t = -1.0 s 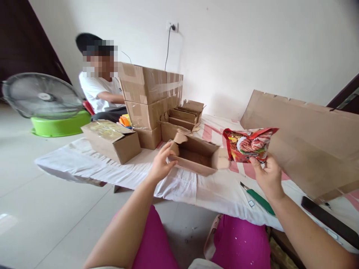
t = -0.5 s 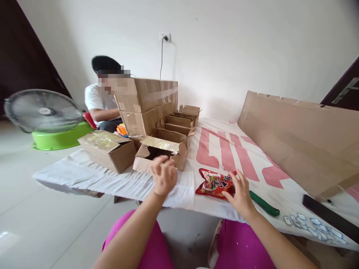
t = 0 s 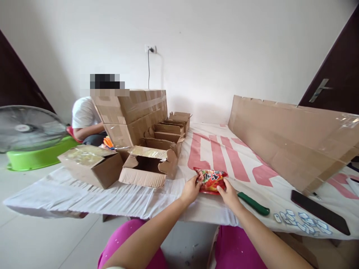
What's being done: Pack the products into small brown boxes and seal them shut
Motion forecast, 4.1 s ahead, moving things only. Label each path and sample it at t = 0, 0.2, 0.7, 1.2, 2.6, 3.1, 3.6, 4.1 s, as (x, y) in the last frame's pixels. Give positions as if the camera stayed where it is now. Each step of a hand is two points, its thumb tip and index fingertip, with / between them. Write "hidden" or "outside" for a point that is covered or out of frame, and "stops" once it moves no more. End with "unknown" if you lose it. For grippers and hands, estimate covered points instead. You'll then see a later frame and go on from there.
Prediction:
red snack packet: (211, 181) (213, 153) (205, 181) (201, 182) (144, 193) (158, 181) (153, 178) (162, 160)
small open brown box: (149, 167) (149, 167) (149, 167) (152, 166) (150, 167) (162, 162) (160, 160) (168, 149)
left hand: (200, 180)/(199, 173) (203, 159)/(202, 151) (198, 191)/(196, 179) (142, 181)/(155, 171) (136, 203)/(131, 188) (149, 186)/(148, 173) (156, 184)/(153, 170) (174, 164)/(167, 153)
right hand: (219, 183)/(221, 176) (219, 161)/(222, 153) (210, 177)/(211, 173) (207, 179)/(210, 174) (181, 192)/(182, 180) (173, 184)/(180, 168) (174, 186)/(178, 170) (178, 182)/(180, 171)

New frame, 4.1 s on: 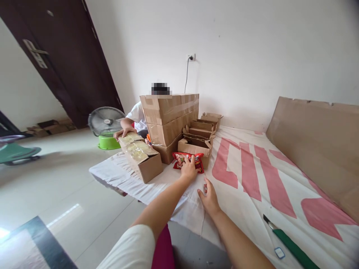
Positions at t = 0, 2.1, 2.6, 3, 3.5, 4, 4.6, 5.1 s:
red snack packet: (188, 162) (191, 152) stops
small open brown box: (194, 152) (197, 144) stops
small brown box with wrinkled yellowish tape: (145, 161) hidden hidden hidden (206, 199) (240, 211) stops
small brown box sealed with glossy tape: (131, 142) (134, 153) (142, 150) (131, 160) (163, 170) (185, 174) stops
left hand: (198, 169)/(193, 155) (124, 160)/(125, 155) (155, 150)/(141, 145) (132, 161)/(119, 159) (156, 183)/(150, 171) (209, 254)/(221, 248) outside outside

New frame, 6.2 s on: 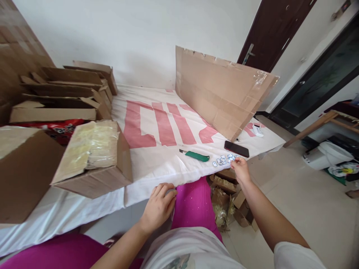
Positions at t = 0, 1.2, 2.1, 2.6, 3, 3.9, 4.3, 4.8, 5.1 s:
bunch of small blue-edged white labels: (232, 160) (173, 193) (173, 197) (175, 199) (176, 199) (176, 199) (168, 190) (160, 193) (160, 193)
left hand: (174, 197)/(178, 195) (178, 191)/(175, 193) (177, 202)/(176, 195) (177, 202)/(177, 199) (178, 202)/(177, 200) (179, 202)/(177, 200) (176, 191)/(172, 190) (167, 188)/(165, 189) (173, 190)/(167, 189)
right hand: (228, 159)/(232, 160) (178, 195)/(182, 189) (206, 167)/(207, 165) (221, 160)/(220, 161) (219, 162)/(217, 162) (219, 161)/(217, 162) (190, 182)/(184, 182) (176, 194)/(171, 196) (177, 194)/(172, 196)

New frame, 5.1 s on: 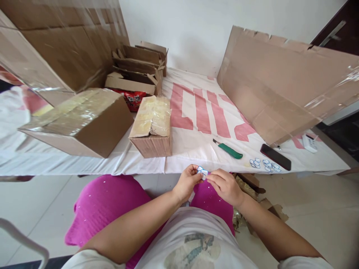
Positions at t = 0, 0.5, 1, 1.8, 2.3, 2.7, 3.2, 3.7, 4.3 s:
right hand: (210, 179)/(205, 179) (208, 182)/(202, 180) (208, 186)/(204, 182) (254, 159)/(256, 159) (253, 158)/(255, 159) (255, 156)/(257, 157) (255, 155)/(256, 156) (256, 155)/(258, 157) (249, 161)/(252, 159)

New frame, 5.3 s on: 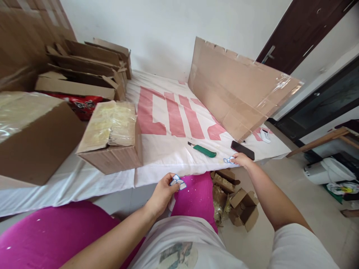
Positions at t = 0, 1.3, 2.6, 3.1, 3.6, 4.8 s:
small brown box with wrinkled yellowish tape: (112, 137) (112, 137) (112, 137) (112, 137) (112, 137) (148, 154)
bunch of small blue-edged white labels: (178, 182) (170, 172) outside outside stops
left hand: (182, 184)/(178, 182) (171, 176)/(168, 171) outside unknown
right hand: (227, 162)/(232, 161) (171, 175)/(174, 171) (170, 174)/(170, 174) unknown

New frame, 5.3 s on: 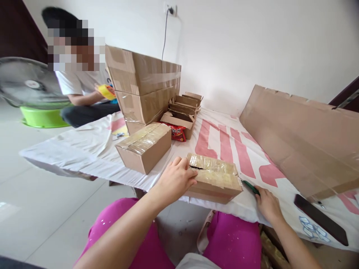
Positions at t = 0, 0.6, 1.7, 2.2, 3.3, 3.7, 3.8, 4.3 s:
small brown box with wrinkled yellowish tape: (212, 179) (213, 180) (217, 182) (218, 182) (216, 188) (214, 181) (212, 180) (214, 183)
green utility knife: (251, 188) (207, 162) (262, 182) (269, 167) hidden hidden hidden (263, 210)
left hand: (196, 181)/(197, 178) (194, 181)/(196, 175) (199, 182)/(199, 178) (203, 177)/(202, 175) (210, 213)/(202, 202) (207, 191)/(205, 189) (208, 193)/(201, 188) (194, 174)/(190, 171)
right hand: (258, 192)/(255, 186) (215, 167)/(212, 158) (269, 184)/(262, 178) (273, 177)/(272, 169) (240, 216)/(240, 208) (228, 202)/(225, 185) (227, 199)/(224, 187) (239, 179)/(234, 179)

